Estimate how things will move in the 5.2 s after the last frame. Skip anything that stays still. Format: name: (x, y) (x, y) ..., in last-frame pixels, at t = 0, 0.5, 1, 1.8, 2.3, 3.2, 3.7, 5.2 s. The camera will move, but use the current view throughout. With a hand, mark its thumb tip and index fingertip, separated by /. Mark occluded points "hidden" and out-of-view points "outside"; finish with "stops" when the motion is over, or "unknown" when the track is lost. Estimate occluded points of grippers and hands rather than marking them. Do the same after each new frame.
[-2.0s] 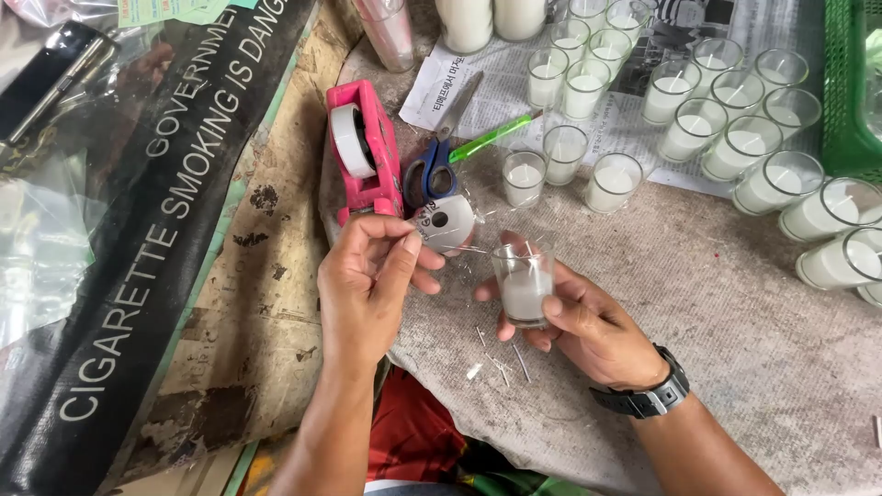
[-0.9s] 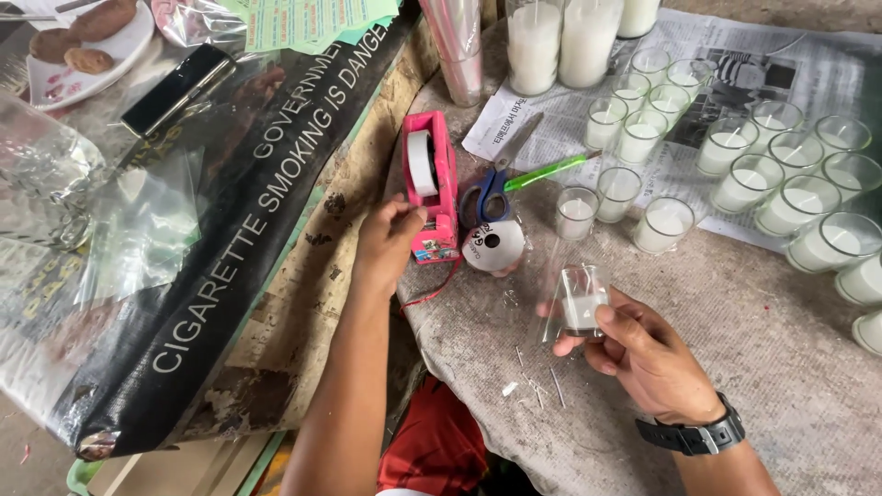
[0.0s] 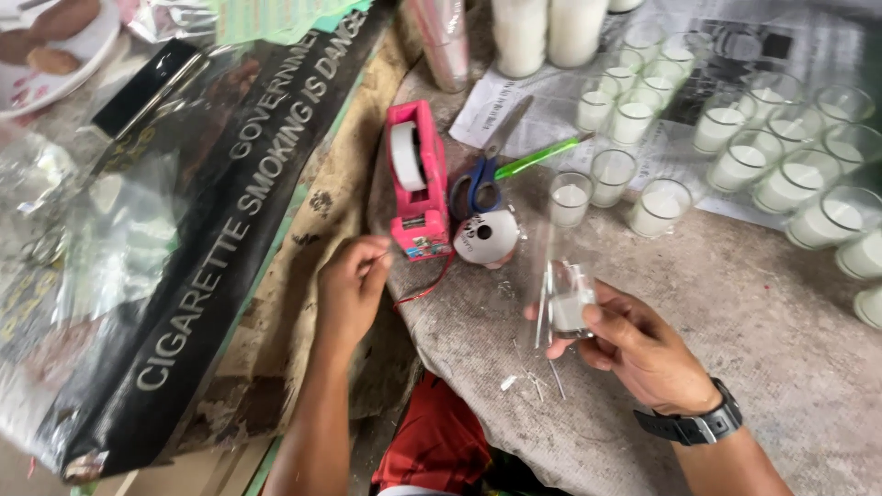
small white candle in glass: (571, 303) (568, 314) (569, 320) (555, 334) (571, 320) (635, 334) (641, 309) (624, 305)
clear plastic wrapping sheet: (550, 287) (551, 293) (566, 301) (548, 317) (558, 298) (589, 280) (552, 252) (614, 268)
left hand: (385, 257)/(386, 255) (568, 331)/(549, 334) (574, 311)/(571, 290) (595, 381)/(582, 285) (572, 424)/(594, 326) (541, 324)/(552, 270) (509, 279)/(494, 285) (564, 261)/(557, 260)
right hand: (585, 313)/(548, 276) (579, 339)/(542, 280) (576, 340)/(542, 284) (564, 369)/(534, 315) (584, 364)/(559, 277) (678, 338)/(589, 290) (702, 307)/(618, 278) (679, 293)/(611, 268)

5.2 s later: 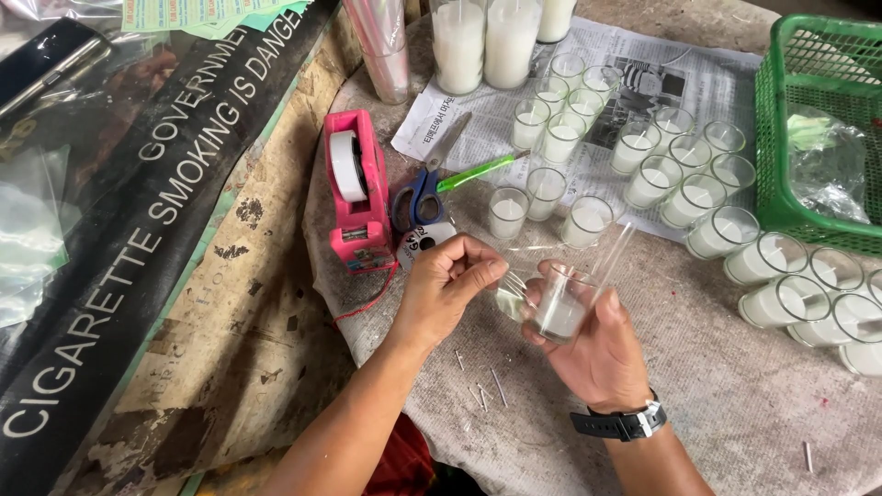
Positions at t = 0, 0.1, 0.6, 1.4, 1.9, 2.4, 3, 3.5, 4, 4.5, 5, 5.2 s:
small white candle in glass: (561, 307) (562, 303) (551, 302) (534, 294) (548, 289) (548, 292) (538, 285) (538, 284) (547, 284) (562, 276) (552, 284) (552, 285)
clear plastic wrapping sheet: (551, 273) (551, 268) (545, 256) (537, 250) (549, 253) (547, 251) (537, 245) (529, 245) (538, 245) (555, 235) (546, 245) (549, 246)
left hand: (506, 267)/(499, 266) (507, 267)/(503, 265) (503, 264)/(496, 264) (516, 276)/(485, 282) (521, 302)/(514, 293) (526, 301)/(503, 306) (528, 293)/(508, 300) (522, 305)/(503, 307) (341, 224)/(331, 229) (326, 213)/(331, 215) (356, 266)/(356, 263) (336, 277)/(327, 292)
right hand: (608, 294)/(549, 273) (590, 299)/(571, 297) (573, 308)/(538, 268) (576, 286)/(532, 255) (548, 305)/(541, 254) (566, 299)/(548, 260) (530, 318)/(529, 270) (535, 312)/(530, 264) (545, 307)/(536, 262) (558, 294)/(552, 252) (557, 297)/(537, 261) (562, 298)/(534, 269)

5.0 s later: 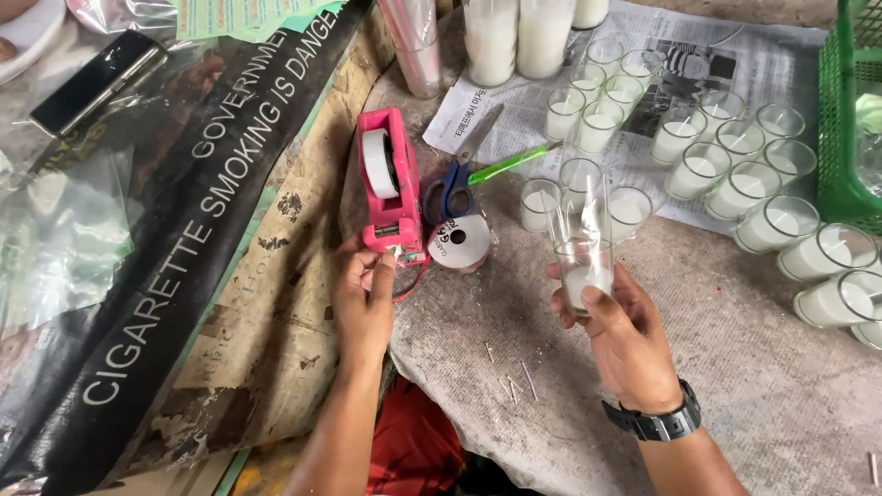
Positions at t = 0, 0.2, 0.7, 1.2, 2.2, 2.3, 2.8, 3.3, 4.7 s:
small white candle in glass: (586, 278) (585, 280) (569, 286) (565, 287) (584, 293) (585, 295) (584, 301) (553, 308) (581, 223)
clear plastic wrapping sheet: (580, 238) (581, 240) (558, 246) (554, 248) (574, 254) (576, 255) (573, 261) (533, 282) (585, 204)
left hand: (389, 259)/(389, 256) (370, 269)/(361, 284) (547, 334)/(524, 334) (558, 299)/(528, 303) (582, 308)/(561, 317) (585, 314)/(562, 316) (592, 325)/(551, 302) (592, 347)/(571, 292) outside
right hand: (590, 292)/(571, 255) (596, 293)/(567, 263) (574, 315)/(552, 287) (565, 315)/(561, 252) (612, 300)/(576, 257) (612, 302)/(580, 258) (633, 284)/(563, 275) (590, 298)/(565, 272) (662, 242)/(656, 242)

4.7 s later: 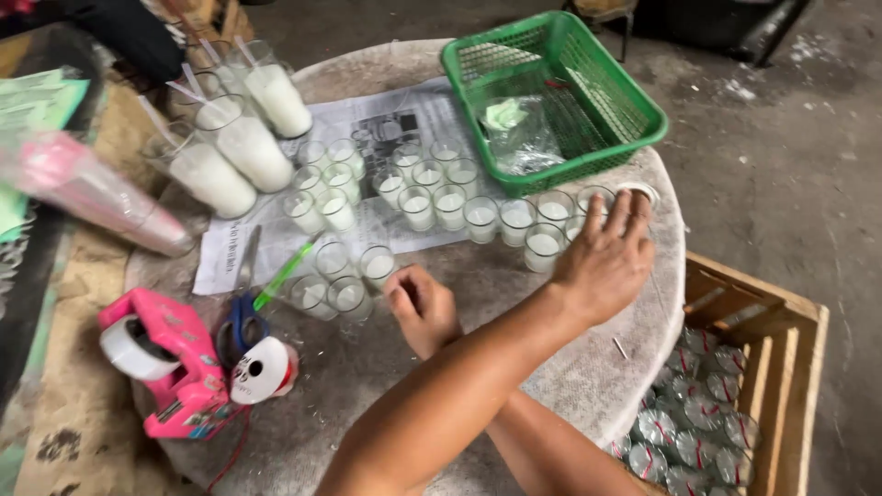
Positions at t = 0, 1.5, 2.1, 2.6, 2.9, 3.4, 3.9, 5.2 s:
small white candle in glass: (584, 231) (368, 329) (371, 335) (371, 333) (372, 332) (364, 353) (361, 352) (339, 371)
clear plastic wrapping sheet: hidden hidden hidden outside outside outside (317, 403) (269, 391)
left hand: (641, 260)/(632, 251) (61, 479)/(58, 487) outside outside outside outside (252, 428)/(252, 421) (224, 420)/(237, 423)
right hand: (393, 288)/(390, 290) (354, 350)/(351, 322) (353, 352)/(354, 329) (351, 350)/(350, 324) (356, 344)/(349, 322) (363, 357)/(334, 340) (388, 316)/(337, 349) (342, 380)/(303, 355)

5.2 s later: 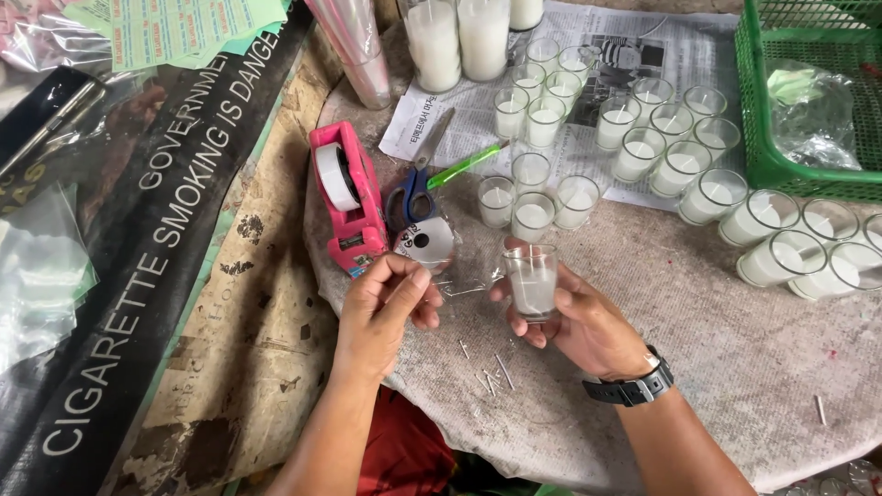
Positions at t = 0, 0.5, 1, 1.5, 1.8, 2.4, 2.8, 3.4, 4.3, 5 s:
small white candle in glass: (532, 282) (525, 287) (519, 289) (529, 272) (530, 270) (527, 272) (522, 273) (500, 303) (510, 310) (499, 306)
clear plastic wrapping sheet: (473, 269) (466, 273) (461, 286) (484, 272) (478, 266) (498, 269) (496, 267) (474, 294) (496, 304) (480, 282)
left hand: (424, 274)/(427, 282) (408, 273)/(409, 281) (403, 276)/(405, 283) (347, 257)/(341, 258) (327, 234)/(314, 237) (336, 238)/(345, 244) (348, 269)/(352, 270) (460, 312)/(452, 310) (518, 317)/(506, 302) (498, 331)/(488, 236)
right hand: (564, 294)/(509, 250) (550, 296)/(500, 247) (543, 296)/(499, 245) (552, 280)/(514, 255) (547, 278)/(511, 256) (546, 280)/(506, 263) (536, 283)/(505, 270) (514, 319)/(479, 272) (508, 333)/(481, 316) (503, 342)/(495, 263)

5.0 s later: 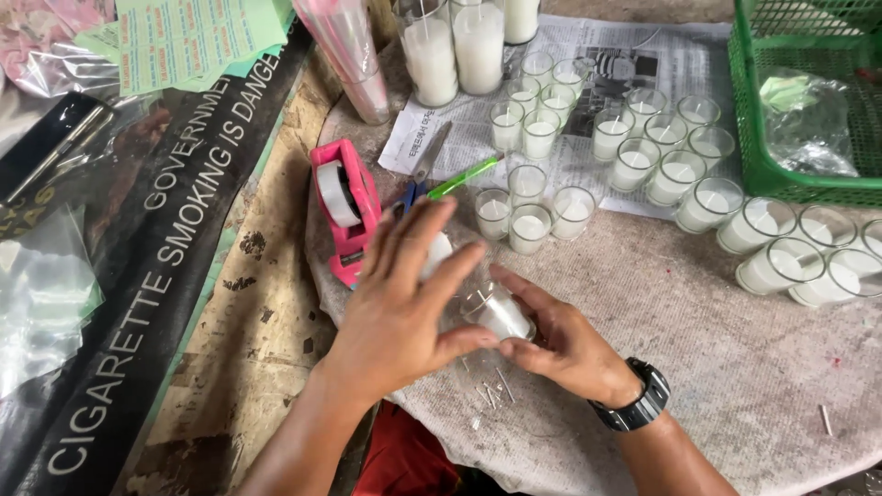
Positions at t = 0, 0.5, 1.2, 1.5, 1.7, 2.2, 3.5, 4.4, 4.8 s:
small white candle in glass: (498, 314) (552, 302) (548, 283) (561, 283) (565, 284) (557, 284) (546, 284) (537, 277) (544, 280)
clear plastic wrapping sheet: (478, 291) (533, 282) (507, 259) (516, 259) (514, 242) (524, 252) (524, 251) (531, 238) (527, 241)
left hand: (495, 340)/(484, 247) (477, 325)/(516, 318) (434, 248)/(435, 257) (452, 250)/(451, 259) (456, 258)/(459, 261) (463, 273)/(464, 271) (473, 261)/(471, 263) (510, 264)/(505, 264) (531, 281)/(519, 281)
right hand: (502, 350)/(494, 271) (574, 330)/(525, 258) (581, 283)/(522, 254) (605, 277)/(531, 254) (603, 272)/(535, 250) (609, 264)/(529, 250) (586, 265)/(532, 261) (564, 267)/(527, 247) (575, 251)/(524, 255)

